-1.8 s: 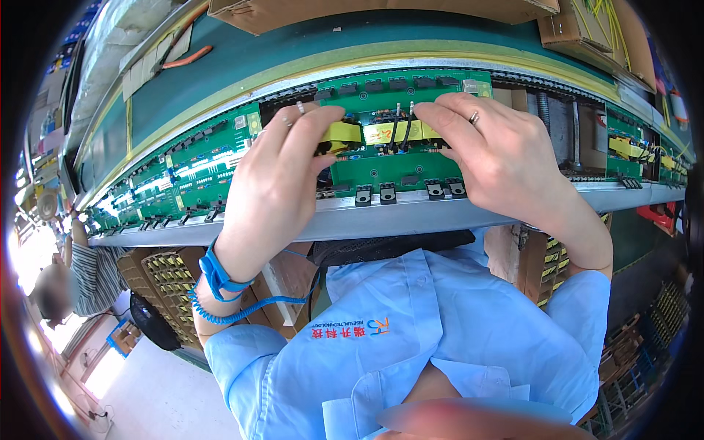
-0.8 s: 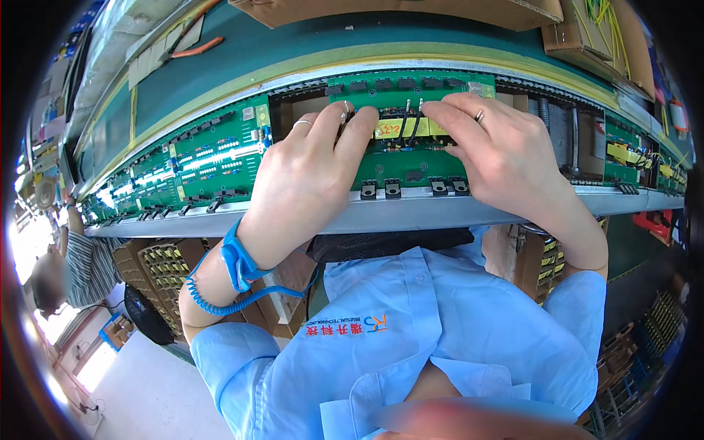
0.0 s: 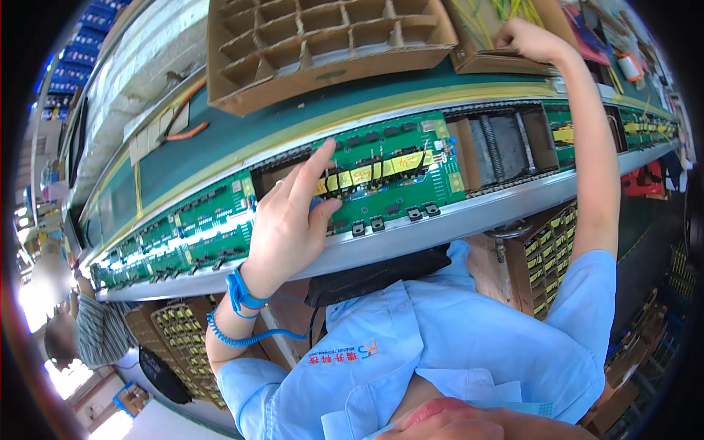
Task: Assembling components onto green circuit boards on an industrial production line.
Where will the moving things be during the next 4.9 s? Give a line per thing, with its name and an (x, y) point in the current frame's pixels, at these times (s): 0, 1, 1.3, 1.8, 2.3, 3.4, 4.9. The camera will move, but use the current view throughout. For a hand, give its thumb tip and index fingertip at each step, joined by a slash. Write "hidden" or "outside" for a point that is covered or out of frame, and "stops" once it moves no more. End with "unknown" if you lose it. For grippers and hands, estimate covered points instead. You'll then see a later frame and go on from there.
yellow-green wire with ring terminal: hidden (534, 72) (468, 114) (457, 123) (458, 128) stops
left hand: (329, 206)/(328, 143) (328, 201)/(333, 145) (328, 202)/(335, 149) (328, 203)/(334, 164) (328, 205)/(333, 165) stops
right hand: (510, 53)/(511, 51) (520, 63)/(518, 58) (457, 118)/(461, 112) (448, 126)/(456, 116) (447, 128)/(455, 120) (447, 126)/(455, 118) (469, 150)/(465, 143)

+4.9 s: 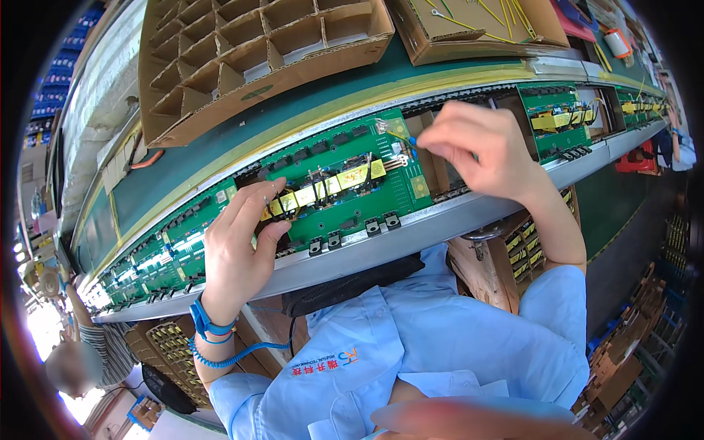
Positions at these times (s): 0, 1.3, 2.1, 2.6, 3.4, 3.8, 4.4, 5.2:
green circuit board: (347, 185) (358, 185) (505, 159) (599, 122) stops
green circuit board: (200, 236) (200, 236) (200, 236) (200, 236) (242, 219) (327, 187) (339, 182) (339, 182)
yellow transformer: (280, 205) (289, 196) (420, 145) (558, 117) (558, 117) (558, 117) (558, 117) hidden
left hand: (281, 222)/(281, 184) (291, 217)/(290, 178) (398, 180)/(421, 130) (404, 184)/(420, 123) (250, 257)/(208, 224) (294, 221)/(276, 172) outside (107, 99)/(109, 104)
right hand: (434, 148)/(428, 142) (465, 185)/(442, 175) (408, 254)/(377, 234) (453, 215)/(428, 178) (567, 173)/(544, 130) (486, 59)/(447, 32) outside outside

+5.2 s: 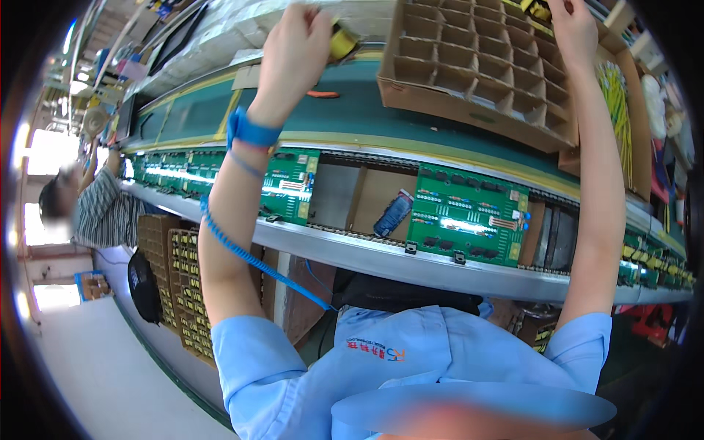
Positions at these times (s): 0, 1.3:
yellow transformer: (340, 42) (420, 196)
left hand: (333, 12)/(322, 17) (415, 210)/(424, 174)
right hand: outside/(565, 1) (536, 65)/(549, 42)

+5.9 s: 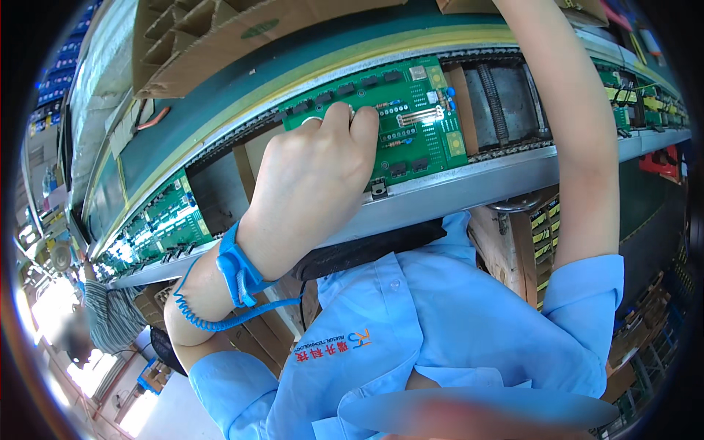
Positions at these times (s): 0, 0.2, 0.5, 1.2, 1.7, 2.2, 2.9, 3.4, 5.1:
yellow transformer: (350, 132) (324, 137) (316, 145) (325, 141) (328, 140) (328, 139) (322, 141) (322, 138) (355, 135)
yellow transformer: hidden hidden (390, 101) (393, 90) (393, 90) (371, 115) (355, 130) (354, 129) (398, 121)
left hand: (342, 156)/(354, 120) (313, 166)/(331, 119) (316, 169)/(305, 88) (323, 167)/(305, 103) (322, 165)/(309, 114) (322, 167)/(314, 120) (306, 171)/(303, 124) (314, 166)/(313, 118) unknown

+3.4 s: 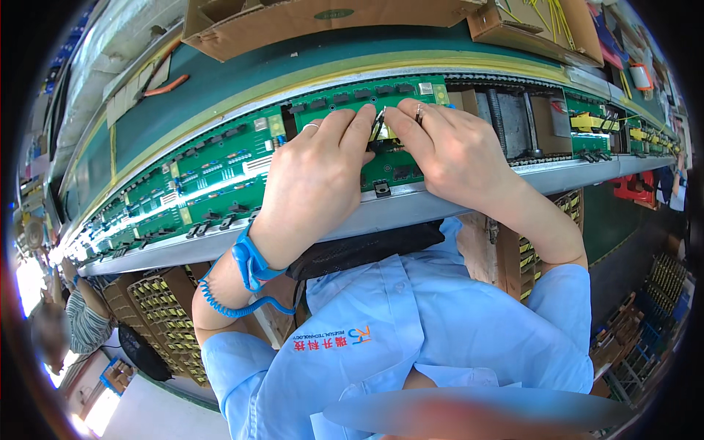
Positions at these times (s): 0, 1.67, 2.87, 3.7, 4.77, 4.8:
yellow transformer: (374, 130) (415, 128) stops
yellow transformer: (405, 129) (458, 122) stops
yellow transformer: hidden outside (355, 132) (319, 133) (365, 138) (364, 140)
yellow-green wire with ring terminal: hidden hidden (498, 86) (463, 67) stops
right hand: (410, 138)/(398, 110) outside (488, 89)/(500, 86) (493, 107)/(504, 80) (452, 156)/(444, 117) (452, 155)/(445, 117)

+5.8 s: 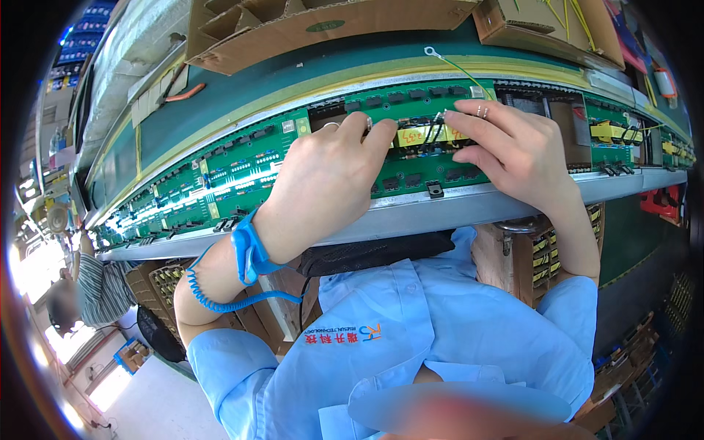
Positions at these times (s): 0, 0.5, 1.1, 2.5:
green circuit board: (421, 137) (502, 131) (633, 136) (633, 136)
green circuit board: (255, 167) (255, 167) (265, 165) (344, 151)
yellow transformer: (414, 135) (502, 126) (542, 123) hidden
yellow transformer: (454, 132) (539, 128) (574, 128) hidden
yellow transformer: (374, 140) (441, 128) (519, 122) hidden
left hand: (358, 164)/(382, 125) (454, 164)/(486, 92) (245, 199)/(219, 173) outside
right hand: (462, 157)/(456, 119) (458, 221)/(444, 200) (514, 183)/(497, 154) outside

